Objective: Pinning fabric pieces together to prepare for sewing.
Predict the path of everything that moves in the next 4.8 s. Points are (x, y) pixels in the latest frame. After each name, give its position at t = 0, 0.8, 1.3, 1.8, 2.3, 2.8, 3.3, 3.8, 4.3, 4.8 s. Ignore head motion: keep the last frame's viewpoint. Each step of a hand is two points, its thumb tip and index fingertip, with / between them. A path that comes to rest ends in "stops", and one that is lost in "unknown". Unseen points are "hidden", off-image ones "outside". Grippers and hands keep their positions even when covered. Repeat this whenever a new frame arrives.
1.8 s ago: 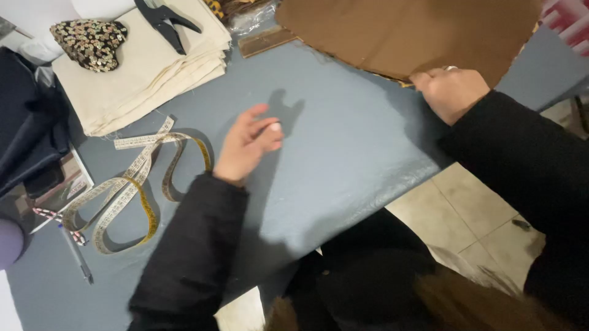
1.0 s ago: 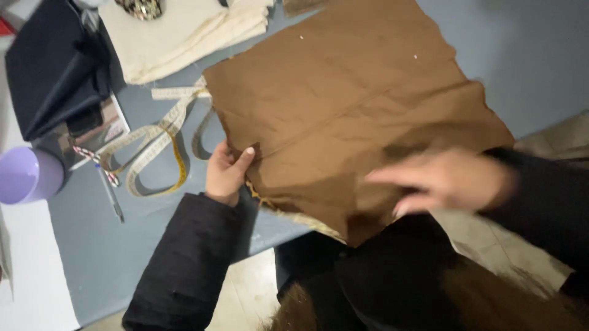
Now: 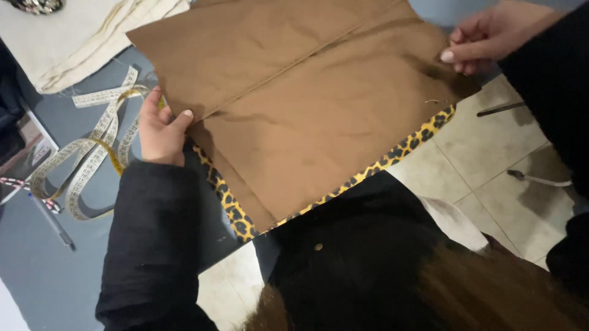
brown fabric layered with leopard-print fabric: (299, 74) (286, 81) (286, 81) (296, 71) (288, 70) (292, 68) (284, 75) (290, 65) (305, 80) (339, 24)
straight pin: (434, 61) (424, 90) (472, 59) (480, 60) (486, 62) hidden hidden hidden outside outside
left hand: (190, 116)/(165, 86) (268, 220)/(272, 203) (238, 191)/(238, 182) (251, 213)/(257, 200) (246, 204)/(244, 191) (239, 197)/(237, 185) (232, 239)/(229, 228) (201, 190)/(184, 170) (191, 98)/(179, 98) (281, 144)/(281, 135)
right hand: (448, 55)/(456, 59) (433, 100)/(439, 87) (476, 74)/(475, 77) (477, 79)/(479, 87) (491, 71)/(487, 80) (483, 62)/(477, 71) (471, 112)/(463, 115) outside outside/(404, 2) outside

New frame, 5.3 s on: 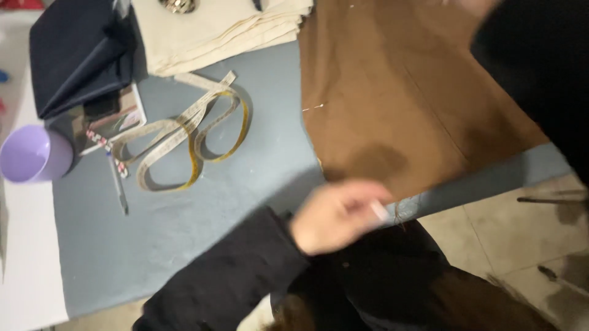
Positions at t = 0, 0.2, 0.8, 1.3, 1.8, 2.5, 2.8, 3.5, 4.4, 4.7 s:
brown fabric layered with leopard-print fabric: (428, 93) (428, 90) (397, 105) (359, 110) (365, 108) (375, 110) (380, 112) (372, 127) (370, 132) (373, 133)
straight pin: (488, 46) (489, 36) (518, 98) (497, 150) (505, 146) hidden hidden hidden hidden hidden
left hand: (378, 207)/(382, 195) (302, 85)/(293, 72) (292, 31)/(282, 27) (231, 49)/(224, 62) (248, 82)/(242, 78) (274, 114)/(280, 89) (299, 139)/(313, 118) (246, 73)/(233, 61) (250, 117)/(241, 90) (238, 74)/(233, 65)

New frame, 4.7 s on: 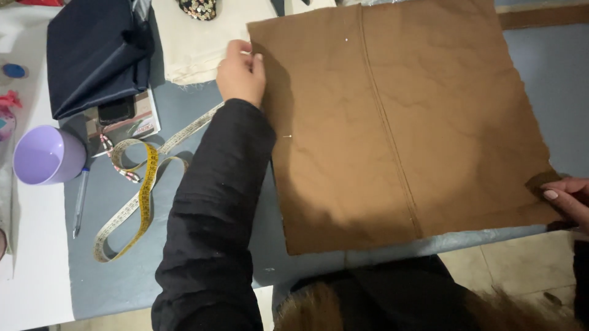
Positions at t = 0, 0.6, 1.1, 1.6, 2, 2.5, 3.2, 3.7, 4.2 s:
brown fabric layered with leopard-print fabric: (396, 124) (389, 123) (381, 121) (364, 122) (355, 126) (360, 123) (356, 118) stops
straight pin: hidden hidden (349, 183) (296, 187) (301, 196) (298, 192) (301, 194) (300, 192) (295, 192)
left hand: (259, 62)/(254, 53) (257, 146)/(250, 128) (287, 176)/(280, 164) (294, 198)/(293, 183) (295, 207)/(294, 184) (297, 203)/(299, 188) (293, 200)/(299, 200) (293, 197)/(300, 197) (288, 198)/(296, 196)

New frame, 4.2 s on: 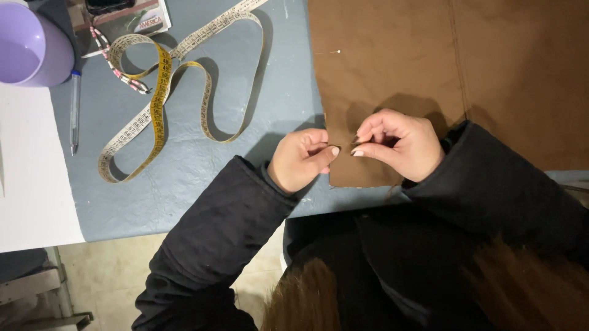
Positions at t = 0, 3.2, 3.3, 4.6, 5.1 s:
brown fabric layered with leopard-print fabric: (456, 60) (464, 73) (462, 64) (417, 67) (419, 73)
straight pin: (348, 145) hidden hidden outside outside
left hand: (337, 151)/(345, 150) (304, 81)/(285, 40) (309, 75)/(292, 39) (327, 68)/(320, 34) (328, 71)/(323, 35)

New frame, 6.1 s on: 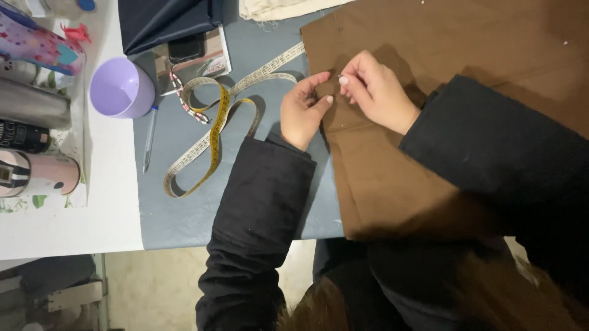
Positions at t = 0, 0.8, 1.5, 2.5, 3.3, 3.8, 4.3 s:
brown fabric layered with leopard-print fabric: (456, 83) (451, 86) (453, 81) (449, 80) (393, 109) (389, 114) (419, 129)
straight pin: (339, 76) (333, 98) (338, 96) (332, 97) (323, 81) stops
left hand: (331, 101)/(327, 77) (332, 108)/(327, 81) (329, 108)/(326, 81) (321, 103)/(320, 85) (321, 117)/(323, 99) (320, 121)/(323, 102) (320, 133)/(313, 108)
right hand: (344, 80)/(350, 81) (338, 97)/(346, 93) (344, 97)/(348, 94) (340, 96)/(342, 94) unknown

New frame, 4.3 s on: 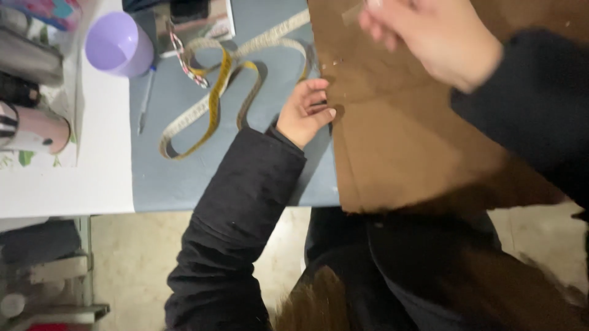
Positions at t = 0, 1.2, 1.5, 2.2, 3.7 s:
brown fabric layered with leopard-print fabric: (437, 115) (437, 117) (434, 120) (454, 126) (448, 133)
straight pin: (352, 12) (360, 155) (358, 156) hidden hidden
left hand: (332, 113)/(326, 85) (345, 205)/(332, 183) (343, 223)/(329, 210) (350, 226)/(348, 212) (353, 226)/(328, 191)
right hand: (377, 4)/(375, 21) (372, 151)/(379, 151) (369, 150)/(377, 151) (476, 225)/(475, 205) outside

